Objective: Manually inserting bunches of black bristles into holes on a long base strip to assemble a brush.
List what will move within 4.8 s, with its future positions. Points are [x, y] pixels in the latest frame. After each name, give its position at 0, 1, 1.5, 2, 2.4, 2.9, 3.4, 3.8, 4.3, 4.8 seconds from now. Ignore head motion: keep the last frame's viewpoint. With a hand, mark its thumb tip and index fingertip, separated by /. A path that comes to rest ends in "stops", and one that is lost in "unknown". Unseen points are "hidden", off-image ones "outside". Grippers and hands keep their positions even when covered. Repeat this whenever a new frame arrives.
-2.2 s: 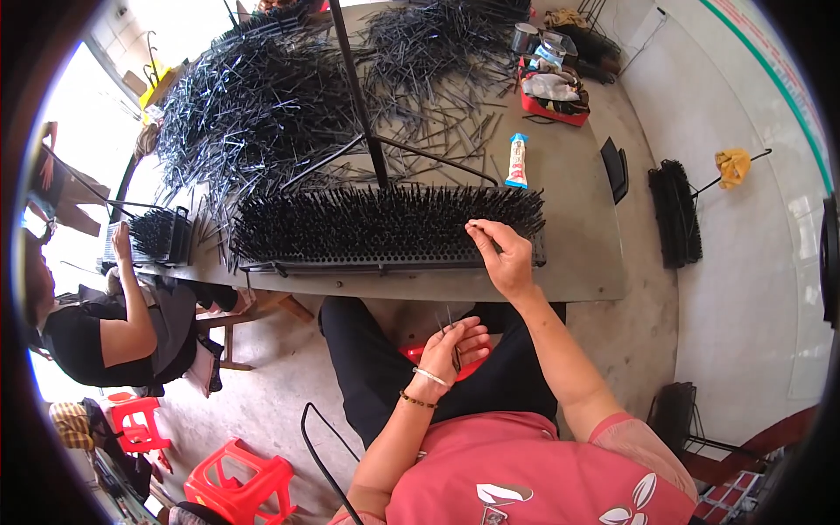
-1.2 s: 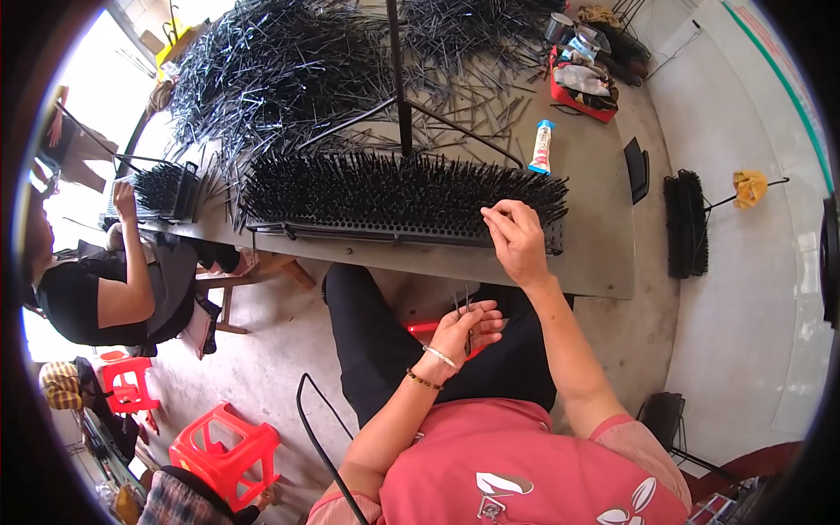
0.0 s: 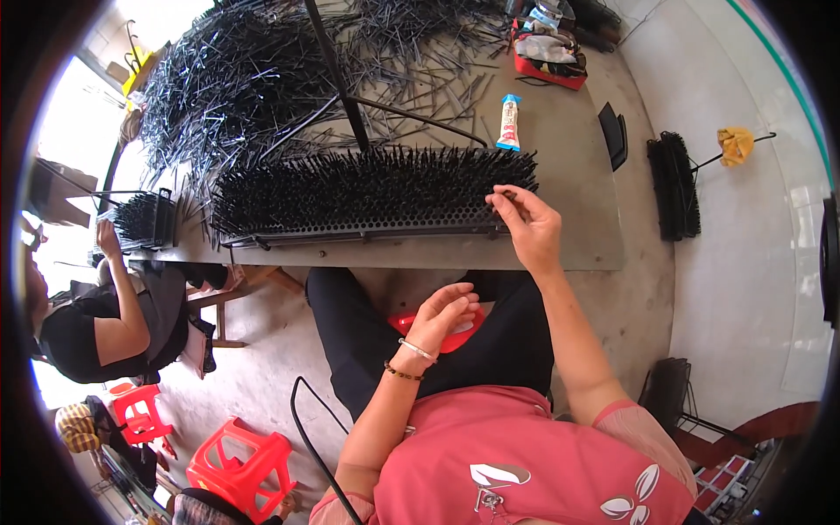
small tuft of black bristles: [504, 198] [468, 190] [464, 193] hidden hidden hidden hidden hidden hidden hidden
left hand: [463, 300]/[470, 288] [461, 303]/[468, 293] [464, 302]/[470, 292] [462, 303]/[468, 294] [464, 302]/[469, 294] [463, 305]/[469, 296] [452, 302]/[458, 292] [411, 309]/[416, 295] outside/[418, 505] outside
right hand: [498, 200]/[496, 191] [469, 203]/[470, 183] [467, 206]/[467, 190] [466, 205]/[466, 192] [466, 199]/[468, 186] [468, 199]/[469, 188] [465, 201]/[466, 188] [487, 220]/[489, 206] [488, 273]/[486, 266] [470, 276]/[467, 270]

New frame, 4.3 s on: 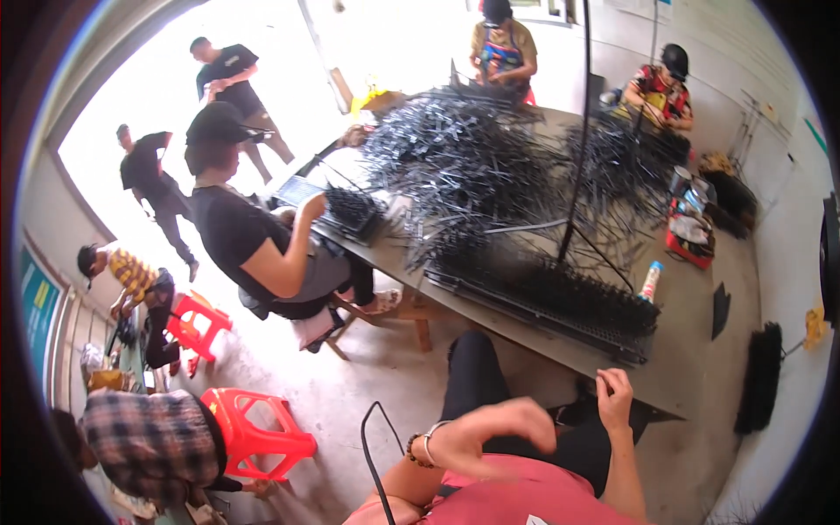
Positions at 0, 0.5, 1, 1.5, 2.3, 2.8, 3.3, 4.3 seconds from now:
left hand: [522, 473]/[543, 448] outside [440, 466]/[470, 449] [218, 346]/[212, 345] [329, 328]/[321, 310] [342, 405]/[337, 391] [335, 401]/[330, 390] [475, 262]/[477, 253]
right hand: [602, 378]/[603, 373] [589, 378]/[588, 373] [591, 391]/[592, 386] [578, 402]/[578, 397] [402, 469]/[380, 466] [441, 439]/[429, 424] outside [528, 441]/[524, 434]

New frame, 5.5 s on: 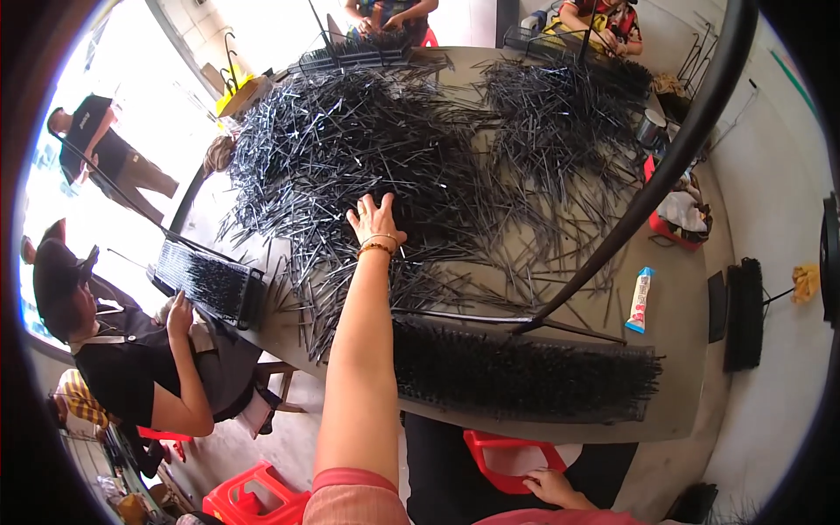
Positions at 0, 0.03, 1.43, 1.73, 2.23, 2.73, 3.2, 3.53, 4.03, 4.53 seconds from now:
left hand: [401, 240]/[387, 197] [399, 240]/[387, 198] [414, 249]/[411, 238] [432, 260]/[435, 202] [412, 259]/[415, 197] [425, 235]/[418, 191] [414, 242]/[423, 204] [436, 233]/[437, 192] [480, 245]/[442, 209] [483, 278]/[481, 216]

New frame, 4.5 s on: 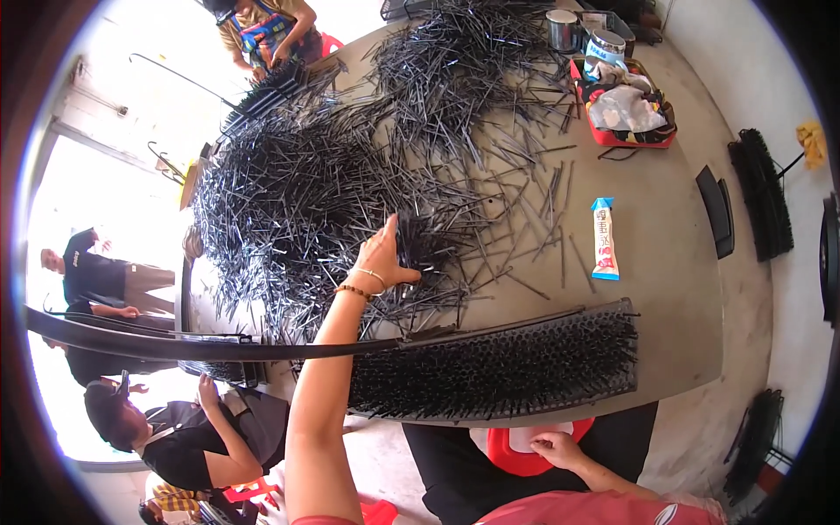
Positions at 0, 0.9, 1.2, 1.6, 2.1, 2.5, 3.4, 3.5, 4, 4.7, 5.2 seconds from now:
thick bundle of black bristles: hidden hidden hidden hidden hidden hidden [407, 234] [404, 232] [352, 209] [329, 253] [245, 299]
left hand: [417, 275]/[392, 214] [383, 254]/[372, 224] [393, 256]/[379, 232] [395, 258]/[375, 234] [359, 213]/[358, 215] [414, 257]/[369, 217] [410, 261]/[387, 230] [410, 259]/[385, 226] [362, 224]/[366, 226] [323, 228]/[332, 226] [250, 284]/[251, 287]
right hand: [532, 445]/[533, 441] [530, 444]/[530, 443] [532, 444]/[531, 443] [531, 444]/[531, 443] [532, 442]/[531, 442] [531, 441]/[530, 442] [532, 441]/[530, 442] [532, 441]/[530, 441] [534, 439]/[530, 439] [542, 434]/[538, 434] [545, 430]/[542, 430]

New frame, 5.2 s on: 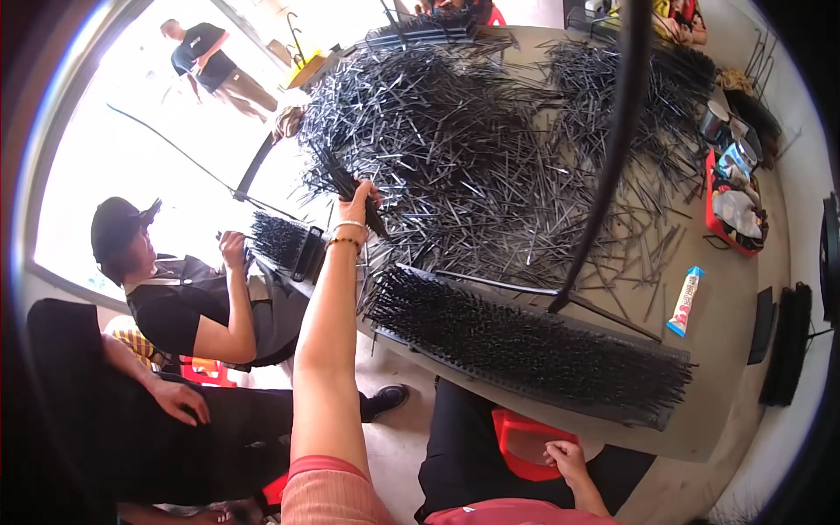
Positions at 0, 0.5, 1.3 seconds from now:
thick bundle of black bristles: [352, 192] [355, 247] [358, 251]
left hand: [368, 180]/[365, 184] [369, 236]/[359, 237] [361, 238]/[341, 230]

